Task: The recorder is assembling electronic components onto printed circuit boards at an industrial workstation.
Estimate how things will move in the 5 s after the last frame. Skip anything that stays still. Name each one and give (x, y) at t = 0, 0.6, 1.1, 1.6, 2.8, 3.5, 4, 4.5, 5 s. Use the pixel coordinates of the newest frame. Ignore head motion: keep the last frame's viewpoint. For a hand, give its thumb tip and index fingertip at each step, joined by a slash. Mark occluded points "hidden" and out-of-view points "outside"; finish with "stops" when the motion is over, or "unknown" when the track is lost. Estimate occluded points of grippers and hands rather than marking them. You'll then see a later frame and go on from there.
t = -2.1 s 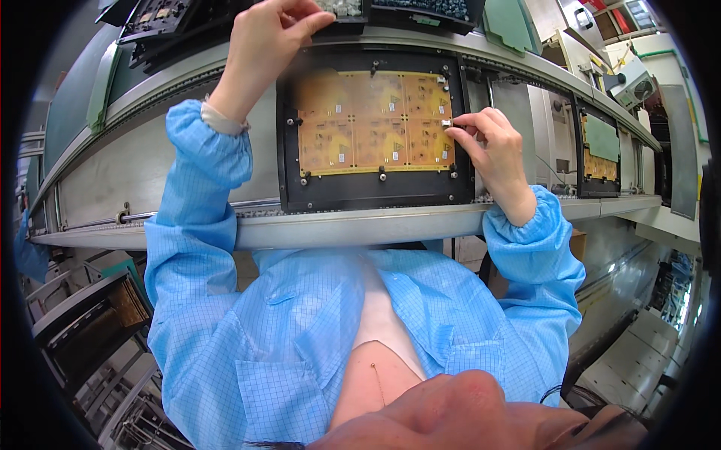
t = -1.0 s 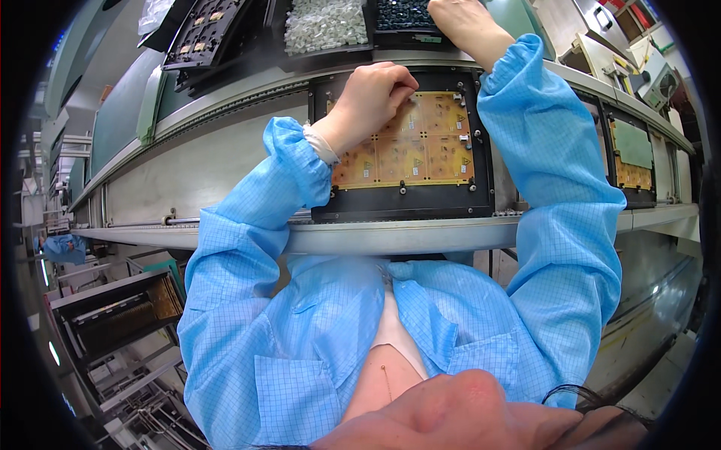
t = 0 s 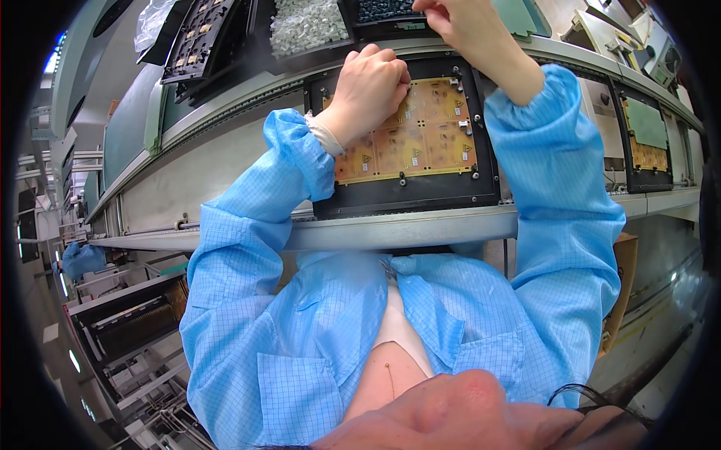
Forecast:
small black capacitor: hidden (434, 53) (424, 69) (405, 78) (383, 87) (403, 86) stops
small black capacitor: hidden hidden hidden hidden hidden hidden hidden (421, 47) (468, 118)
left hand: (402, 84)/(398, 81) (403, 84)/(400, 83) (365, 54)/(361, 52) (323, 33)/(318, 29) (325, 70)/(330, 62) (394, 114)/(395, 106) (412, 120)/(411, 116) (415, 122)/(412, 117) (346, 45)/(342, 43)
right hand: (433, 10)/(430, 12) (442, 60)/(435, 48) (451, 70)/(443, 63) (445, 80)/(435, 75) (435, 72)/(425, 60) (403, 0)/(402, 1) (387, 2)/outside (434, 50)/(433, 45) (480, 118)/(469, 110)

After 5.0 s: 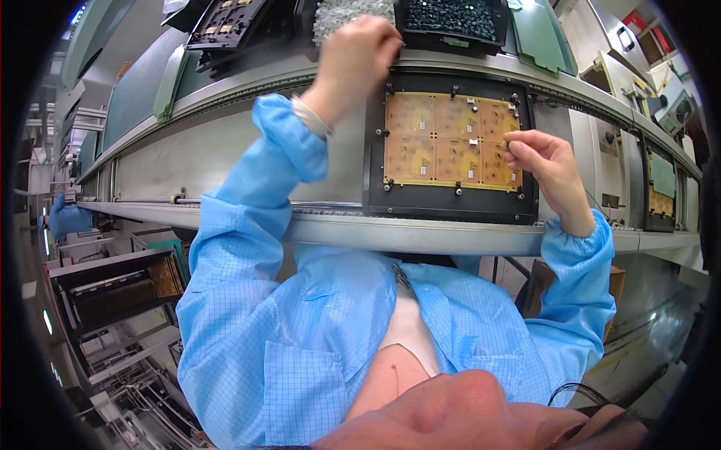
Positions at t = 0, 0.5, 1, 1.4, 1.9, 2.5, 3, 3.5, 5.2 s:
small white connector: hidden hidden hidden hidden hidden hidden (405, 87) (442, 92) (424, 90)
small black capacitor: (507, 143) (488, 148) (480, 146) (478, 144) (475, 143) (478, 140) (485, 146) stops
left hand: (402, 47)/(397, 45) (375, 27)/(370, 23) (374, 15)/(364, 14) (374, 19)/(368, 17) (361, 31)/(364, 27) (368, 47)/(372, 43) (406, 96)/(414, 90) (431, 91)/(440, 89) (369, 29)/(364, 26)
right hand: (514, 144)/(503, 135) (501, 155)/(493, 142) (496, 153)/(496, 143) (498, 150)/(501, 143) (501, 149)/(502, 144) (496, 148)/(503, 142) (469, 20)/(470, 18) (454, 2)/(452, 6) (473, 102)/(466, 97)

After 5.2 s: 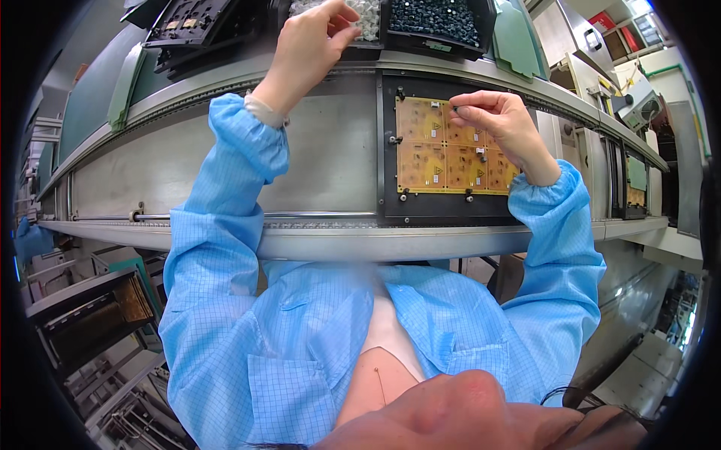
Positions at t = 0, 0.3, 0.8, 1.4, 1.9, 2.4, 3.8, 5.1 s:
black carrier with yellow circuit board panel: (460, 148) (460, 148) (460, 148) (458, 146) (461, 145) (452, 154) (437, 154) (437, 154)
small white connector: hidden (374, 80) hidden hidden hidden hidden (451, 136) (409, 135)
small black capacitor: (454, 108) (439, 107) (435, 108) (436, 110) (436, 112) (436, 112) hidden hidden
small black capacitor: hidden hidden hidden hidden hidden hidden (492, 89) (456, 115)
left hand: (355, 29)/(350, 24) (366, 81)/(368, 73) (389, 128)/(394, 122) (406, 185)/(408, 183) (408, 186)/(409, 183) (357, 179)/(366, 175) (442, 145)/(445, 134) (399, 137)/(397, 135)
right hand: (460, 110)/(452, 103) (452, 112)/(447, 98) (454, 111)/(454, 94) (461, 113)/(460, 95) (471, 93)/(472, 78) (483, 21)/(470, 1) (502, 93)/(479, 76) (470, 118)/(450, 105)

